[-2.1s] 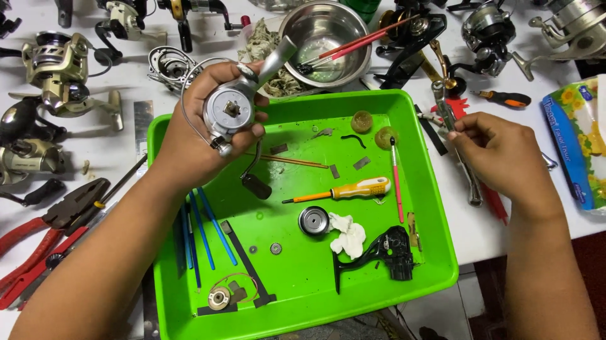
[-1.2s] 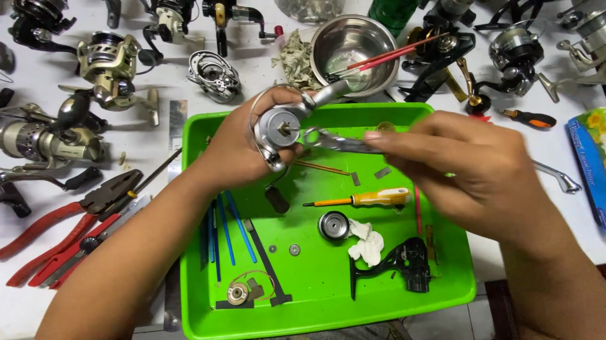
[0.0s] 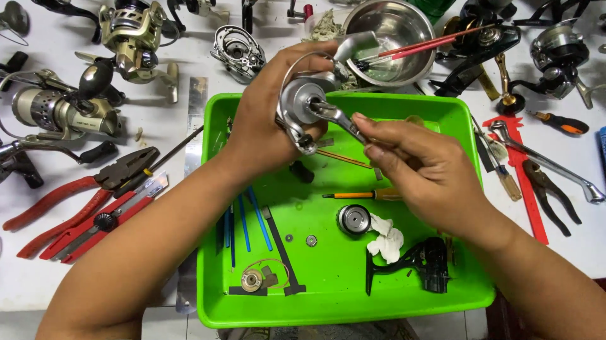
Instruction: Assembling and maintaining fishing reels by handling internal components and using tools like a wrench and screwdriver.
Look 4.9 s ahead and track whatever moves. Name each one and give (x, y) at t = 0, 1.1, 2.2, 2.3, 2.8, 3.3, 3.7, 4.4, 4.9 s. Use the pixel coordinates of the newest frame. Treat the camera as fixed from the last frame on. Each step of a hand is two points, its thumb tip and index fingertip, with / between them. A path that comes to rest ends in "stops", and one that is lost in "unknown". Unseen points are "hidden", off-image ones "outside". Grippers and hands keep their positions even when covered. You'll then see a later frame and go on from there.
silver spinning reel: (305, 100) (314, 134) (294, 117) (295, 118) (307, 106) (283, 79) (269, 61) (271, 70) (263, 65)
chrome offset ring wrench: (369, 139) (378, 142) (363, 149) (363, 150) (376, 131) (582, 116) (527, 144) (516, 153) (516, 153)
yellow screwdriver: (376, 195) (376, 195) (376, 195) (376, 195) (376, 195) (376, 195) (376, 195) (378, 190) (403, 180)
left hand: (316, 120)/(330, 65) (334, 156)/(347, 116) (324, 106)/(315, 80) (325, 107)/(314, 81) (335, 106)/(325, 65) (326, 93)/(298, 41) (308, 73)/(282, 38) (309, 79)/(282, 42) (306, 72)/(278, 34)
right hand: (371, 154)/(359, 122) (387, 149)/(369, 126) (360, 161)/(351, 135) (359, 161)/(351, 137) (377, 143)/(365, 115) (577, 126)/(578, 96) (523, 153)/(524, 145) (406, 194)/(397, 181) (418, 203)/(417, 177)

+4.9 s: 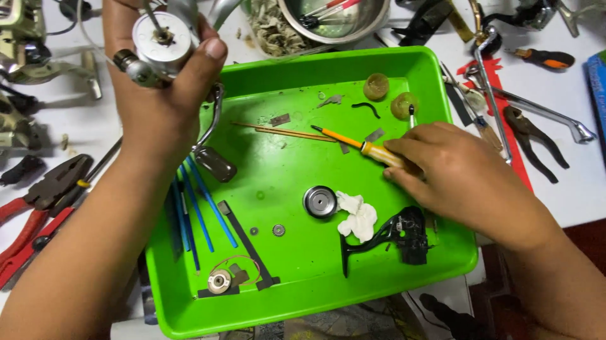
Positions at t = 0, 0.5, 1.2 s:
yellow screwdriver: (371, 150) (320, 127) (320, 127)
round black and silver drag knob: (320, 201) (328, 165) (308, 183)
left hand: (223, 41)/outside (224, 41)/(173, 8) (225, 42)/(177, 17)
right hand: (388, 174)/(385, 145) (331, 166)/(313, 150) (313, 196)/(290, 160)

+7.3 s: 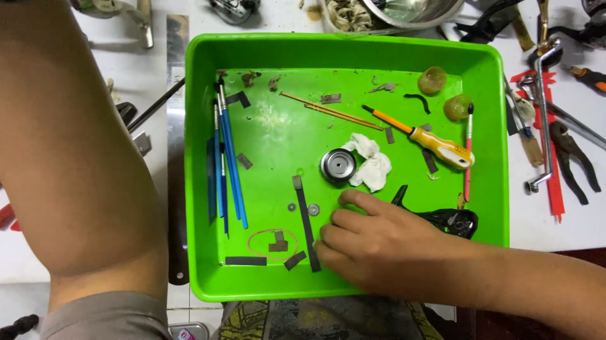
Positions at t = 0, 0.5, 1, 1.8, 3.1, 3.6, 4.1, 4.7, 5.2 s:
silver spinning reel: hidden hidden (282, 48) (249, 67) (254, 78) (269, 96) (280, 111) stops
small toothed metal washer: (313, 210) (313, 210) (313, 210) (313, 210) (317, 201) (378, 66) (346, 67) (334, 86) (333, 87)
right hand: (324, 239)/(335, 250) (434, 163)/(418, 143) (364, 166)/(356, 154) (348, 183)/(333, 155) (320, 213)/(309, 200) (382, 86)/(377, 48) (360, 74)/(344, 47) (343, 99)/(332, 69) (336, 105)/(332, 76)

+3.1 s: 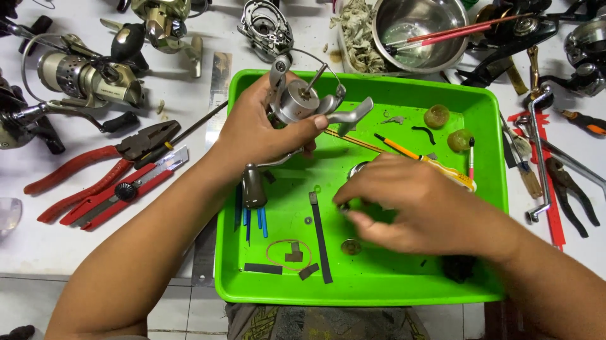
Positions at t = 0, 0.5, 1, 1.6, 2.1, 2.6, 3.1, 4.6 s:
silver spinning reel: (297, 101) (308, 116) (315, 129) (314, 130) (317, 132) (320, 131) (320, 140) (277, 86)
small toothed metal washer: (343, 207) (401, 96) (372, 97) (362, 111) (361, 112) (354, 117) hidden (285, 75)
left hand: (325, 121)/(305, 104) (332, 141)/(313, 120) (339, 152)/(319, 132) (340, 150)/(319, 133) (340, 152)/(319, 131) (339, 157)/(319, 132) (337, 168)/(327, 133) (304, 100)/(281, 77)
right hand: (347, 215)/(338, 203) (405, 110)/(401, 82) (385, 102)/(372, 81) (370, 121)/(361, 97) (364, 125)/(362, 102) (357, 134)/(360, 110) (346, 149)/(351, 125) (304, 205)/(327, 219)

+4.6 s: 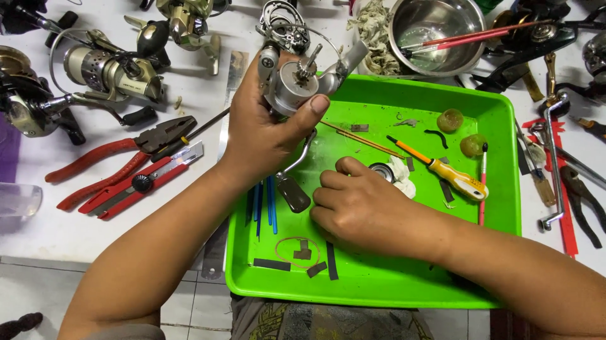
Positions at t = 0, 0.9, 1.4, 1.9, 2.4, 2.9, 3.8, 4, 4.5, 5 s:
silver spinning reel: (295, 83) (337, 140) (335, 141) (335, 141) (335, 143) (333, 143) (335, 147) stops
tiny flat grey washer: hidden (387, 139) (384, 141) (382, 141) (377, 141) (380, 143) (377, 151) (375, 149) (372, 150) (377, 152)
left hand: (322, 98)/(300, 75) (349, 170)/(340, 125) (349, 170)/(341, 125) (345, 171)/(342, 129) (346, 173)/(342, 129) (346, 177)/(343, 142) (340, 177)/(343, 141) (341, 177)/(342, 141) (331, 175)/(337, 138) (323, 170)/(339, 136)
right hand: (315, 203)/(337, 217) (384, 144)/(394, 131) (381, 143)/(387, 132) (380, 147)/(387, 132) (376, 151)/(383, 136) (382, 152)/(381, 135) (378, 151)/(387, 145) (376, 148)/(385, 143) (374, 148)/(381, 141) (379, 151)/(385, 145)

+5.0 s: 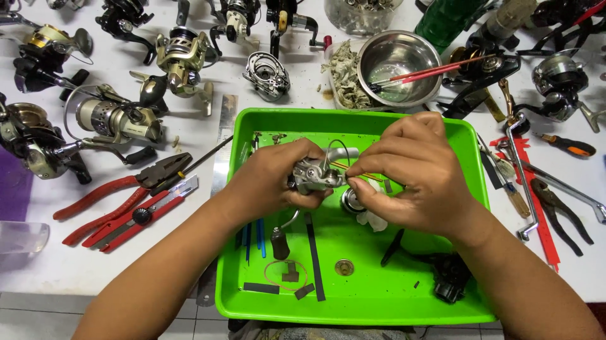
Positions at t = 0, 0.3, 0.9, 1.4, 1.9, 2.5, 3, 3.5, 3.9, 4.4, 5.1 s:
silver spinning reel: (314, 176) (316, 177) (315, 180) (315, 177) (310, 177) (306, 180) (307, 186) (311, 170) (308, 169) (308, 164) (311, 165)
tiny flat grey washer: (346, 177) (347, 181) (345, 184) (345, 180) (329, 185) (322, 195) (322, 201) (332, 180) (335, 178) (336, 170) (333, 173)
left hand: (306, 195)/(317, 164) (321, 202)/(320, 172) (320, 203)/(320, 172) (317, 203)/(319, 165) (331, 204)/(327, 171) (326, 207)/(329, 174) (326, 212)/(329, 180) (325, 177)/(324, 154) (311, 166)/(321, 148) (298, 155)/(313, 146) (311, 175)/(319, 150)
right hand: (347, 176)/(351, 170) (350, 179)/(356, 176) (344, 180)/(354, 177) (344, 177)/(351, 175) (327, 189)/(340, 175) (322, 198)/(331, 189) (322, 204)/(332, 196) (332, 178)/(342, 177) (334, 173)/(344, 176) (340, 166)/(344, 170) (334, 171)/(339, 171)

